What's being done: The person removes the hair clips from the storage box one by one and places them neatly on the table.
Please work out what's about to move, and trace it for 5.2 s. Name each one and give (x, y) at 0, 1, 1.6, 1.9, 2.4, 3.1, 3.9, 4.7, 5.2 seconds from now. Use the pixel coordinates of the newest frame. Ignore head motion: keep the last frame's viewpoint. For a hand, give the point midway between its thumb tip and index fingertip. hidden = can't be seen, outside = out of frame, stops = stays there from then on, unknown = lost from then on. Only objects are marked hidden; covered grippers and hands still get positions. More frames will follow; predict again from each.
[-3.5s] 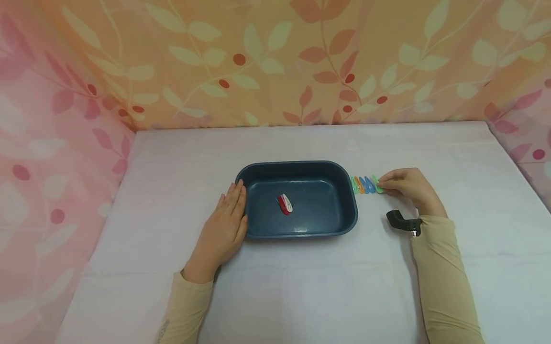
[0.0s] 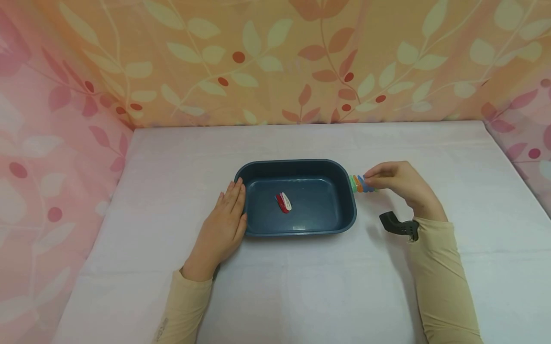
right hand: (367, 179) (339, 188) (329, 193) (318, 190) (297, 190) (289, 200) (287, 203) (293, 201) (294, 201)

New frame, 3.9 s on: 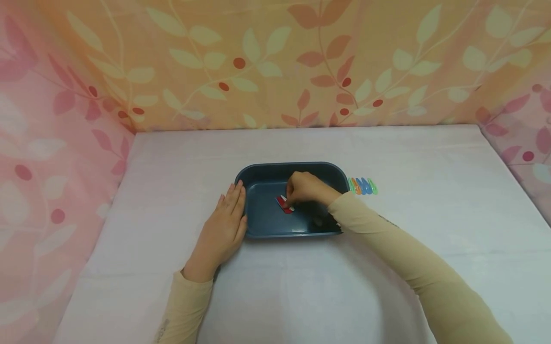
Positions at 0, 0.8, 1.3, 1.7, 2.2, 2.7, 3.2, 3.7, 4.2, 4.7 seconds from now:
white snap hair clip: (288, 204) (293, 202) (293, 202) (294, 202) (295, 202) (298, 198) (304, 193) (316, 188) (326, 186) hidden
right hand: (286, 205) (292, 203) (293, 203) (294, 203) (296, 203) (298, 199) (304, 194) (317, 189) (327, 188) unknown

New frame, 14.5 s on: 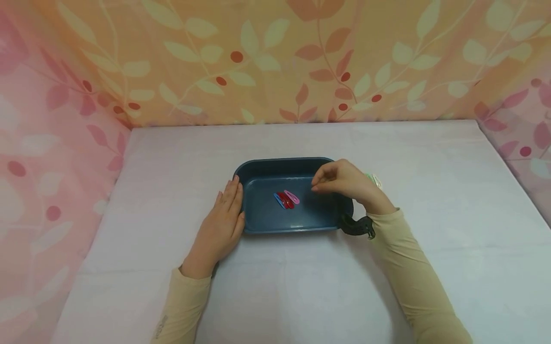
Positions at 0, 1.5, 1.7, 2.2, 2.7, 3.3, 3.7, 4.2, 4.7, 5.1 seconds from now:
pink snap hair clip: (293, 197) (293, 197) (293, 197) (292, 197) (293, 197) (291, 190) (293, 187) (297, 183) (311, 178) (329, 176)
right hand: (312, 189) (291, 191) (292, 192) (292, 196) (291, 197) (290, 192) (291, 188) (296, 185) (310, 178) (326, 177)

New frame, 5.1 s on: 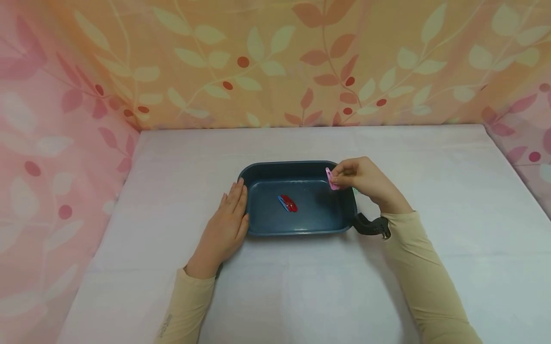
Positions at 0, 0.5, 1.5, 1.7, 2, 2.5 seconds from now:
pink snap hair clip: (332, 179) (343, 177) (366, 177) (371, 177) (379, 177) hidden
right hand: (330, 180) (343, 179) (365, 179) (369, 179) (376, 180) unknown

